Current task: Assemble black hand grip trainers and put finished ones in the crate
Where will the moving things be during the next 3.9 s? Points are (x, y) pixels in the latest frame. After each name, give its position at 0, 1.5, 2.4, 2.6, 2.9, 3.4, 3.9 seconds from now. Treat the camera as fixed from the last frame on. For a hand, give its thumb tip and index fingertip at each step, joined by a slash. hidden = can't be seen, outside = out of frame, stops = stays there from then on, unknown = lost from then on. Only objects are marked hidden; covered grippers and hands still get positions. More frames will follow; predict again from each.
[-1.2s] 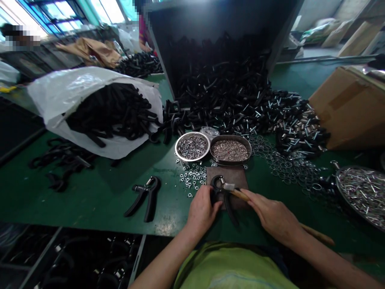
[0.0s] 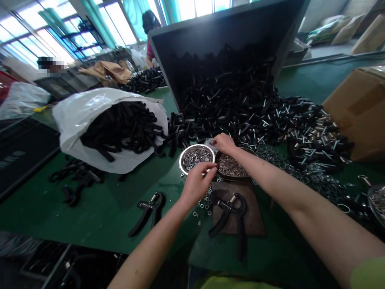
wooden-handled hammer: hidden (336, 236) (336, 236) (331, 234) (314, 227) (290, 211) (321, 229)
left hand: (215, 169)/(218, 166) (215, 182)/(213, 180) (235, 213)/(234, 211) (235, 213)/(233, 211) (235, 212)/(233, 208) (235, 213)/(232, 207) (226, 225)/(221, 218)
right hand: (213, 146)/(214, 144) (239, 194)/(239, 198) (264, 201)/(261, 192) (296, 215)/(301, 208) (297, 213)/(290, 204) (278, 216)/(264, 201) (298, 247)/(275, 223)

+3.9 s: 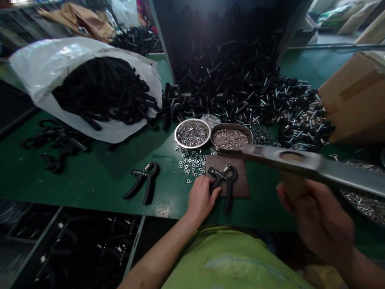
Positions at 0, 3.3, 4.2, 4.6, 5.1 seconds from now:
wooden-handled hammer: (298, 183) (310, 200) stops
black hand grip trainer: (222, 183) (140, 180) stops
black grip handle with adjusting screw: hidden (180, 162) (198, 180) (208, 182) (217, 193)
small steel coil spring: hidden hidden (250, 173) (232, 182) (240, 172)
left hand: (217, 189)/(213, 184) (183, 166)/(186, 160) (209, 173)/(206, 170) (226, 181)/(221, 177) (231, 182)/(227, 184)
right hand: (278, 194)/(262, 180) (291, 134)/(290, 132) (250, 175)/(250, 174) (229, 186)/(230, 182) (237, 174)/(236, 168)

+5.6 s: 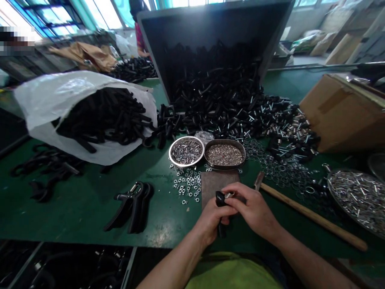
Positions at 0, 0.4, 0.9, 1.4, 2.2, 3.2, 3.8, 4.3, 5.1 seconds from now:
black grip handle with adjusting screw: (220, 212) (221, 221) (219, 208) (224, 206) (222, 200) (213, 194) (212, 198) (210, 198) (216, 200)
small steel coil spring: (229, 195) (233, 201) (218, 182) (229, 187) (231, 189) (203, 175) (201, 180) (203, 180) (221, 185)
left hand: (240, 211)/(235, 205) (236, 219)/(231, 217) (219, 187)/(228, 200) (233, 204)/(230, 202) (231, 203)/(229, 203) (207, 181)/(211, 182) (206, 187)/(209, 188) (208, 189)/(210, 184) (222, 211)/(214, 188)
right hand: (228, 198)/(222, 194) (252, 165)/(250, 166) (235, 185)/(234, 189) (233, 200)/(226, 200) (225, 199)/(219, 204) (226, 187)/(216, 185) (221, 187)/(215, 187) (215, 196)/(213, 188) (191, 147)/(190, 150)

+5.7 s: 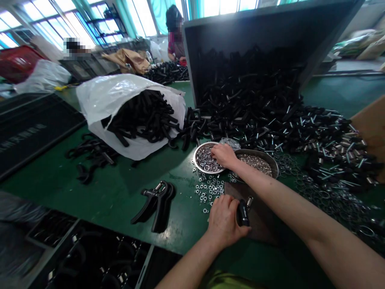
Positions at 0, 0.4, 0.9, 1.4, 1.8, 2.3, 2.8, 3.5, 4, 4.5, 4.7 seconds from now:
black grip handle with adjusting screw: (242, 215) (242, 215) (242, 215) (242, 214) (242, 216) (243, 216) (243, 216) (229, 215) (240, 222) (244, 218) (243, 218)
small steel coil spring: (250, 201) (250, 202) hidden hidden hidden (248, 200) (248, 200) (237, 189) (244, 195) (253, 204) (252, 206)
left hand: (249, 231)/(240, 205) (248, 230)/(240, 205) (247, 228)/(240, 206) (245, 227)/(239, 207) (244, 225)/(239, 206) (247, 229)/(247, 201) (249, 231)/(246, 201) (223, 196)/(230, 195) (231, 200)/(241, 206) (252, 235)/(250, 205) (251, 235)/(246, 205)
right hand: (213, 156)/(213, 157) (228, 157)/(223, 156) (244, 199)/(245, 203) (247, 202)/(245, 207) (245, 205)/(242, 208) (237, 149)/(235, 150) (226, 144)/(225, 144) (251, 182)/(250, 179) (250, 208)/(251, 211) (255, 209)/(253, 212) (279, 217)/(276, 212)

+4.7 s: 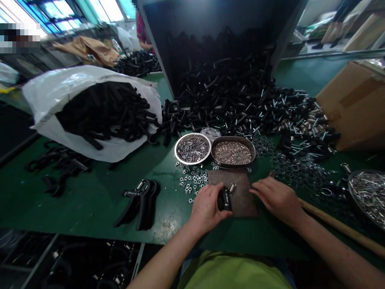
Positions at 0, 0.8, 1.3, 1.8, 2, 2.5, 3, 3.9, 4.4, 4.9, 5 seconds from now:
wooden-handled hammer: (328, 219) (289, 216) (317, 215) (321, 218) stops
black grip handle with adjusting screw: (224, 200) (225, 199) (224, 195) (249, 209) (246, 207) (250, 204) (243, 219) (232, 223) (232, 222) (229, 217) (229, 217)
small steel coil spring: (232, 188) (229, 185) (227, 183) (236, 185) (236, 185) (236, 181) (231, 191) (227, 195) (229, 195) (223, 191) (223, 191)
black hooked grip handle: hidden hidden hidden hidden hidden (172, 173) (216, 197) (213, 207) (221, 204) (212, 210) (212, 210)
left hand: (232, 214)/(226, 188) (230, 214)/(223, 191) (234, 207)/(220, 191) (179, 155)/(182, 151) (151, 140)/(156, 139) (180, 159)/(176, 157) (247, 221)/(226, 199) (234, 221)/(214, 186) (236, 219)/(225, 188) (193, 147)/(194, 147) (194, 147)/(194, 147)
right hand: (256, 193)/(253, 190) (265, 203)/(253, 193) (284, 198)/(283, 186) (237, 192)/(235, 190) (236, 198)/(233, 193) (245, 180)/(240, 183) (237, 203)/(234, 207) (223, 200)/(226, 205) (226, 199)/(230, 202) (197, 144)/(198, 143) (197, 144)/(197, 144)

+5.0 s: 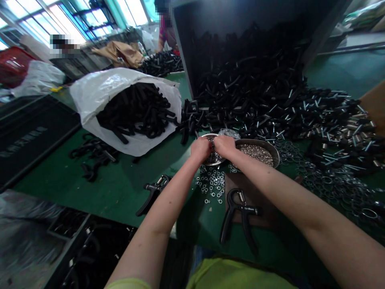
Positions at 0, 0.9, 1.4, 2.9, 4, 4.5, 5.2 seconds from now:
wooden-handled hammer: (374, 248) (374, 248) (374, 248) (321, 248) hidden hidden hidden
black grip handle with adjusting screw: (247, 224) (247, 224) (249, 226) (246, 228) (229, 209) stops
small steel coil spring: (241, 196) (241, 196) (243, 198) (243, 199) (236, 189) stops
black hooked grip handle: (229, 214) (229, 214) (231, 206) (229, 208) (248, 208) stops
left hand: (212, 149)/(213, 149) (231, 198)/(228, 203) (243, 210)/(239, 210) (233, 216)/(233, 200) (229, 144)/(232, 142) (227, 129)/(228, 132) (232, 141)/(231, 141)
right hand: (215, 146)/(215, 146) (240, 186)/(241, 189) (291, 199)/(294, 192) (278, 226)/(264, 210) (226, 136)/(228, 132) (226, 131)/(229, 134) (246, 171)/(246, 169)

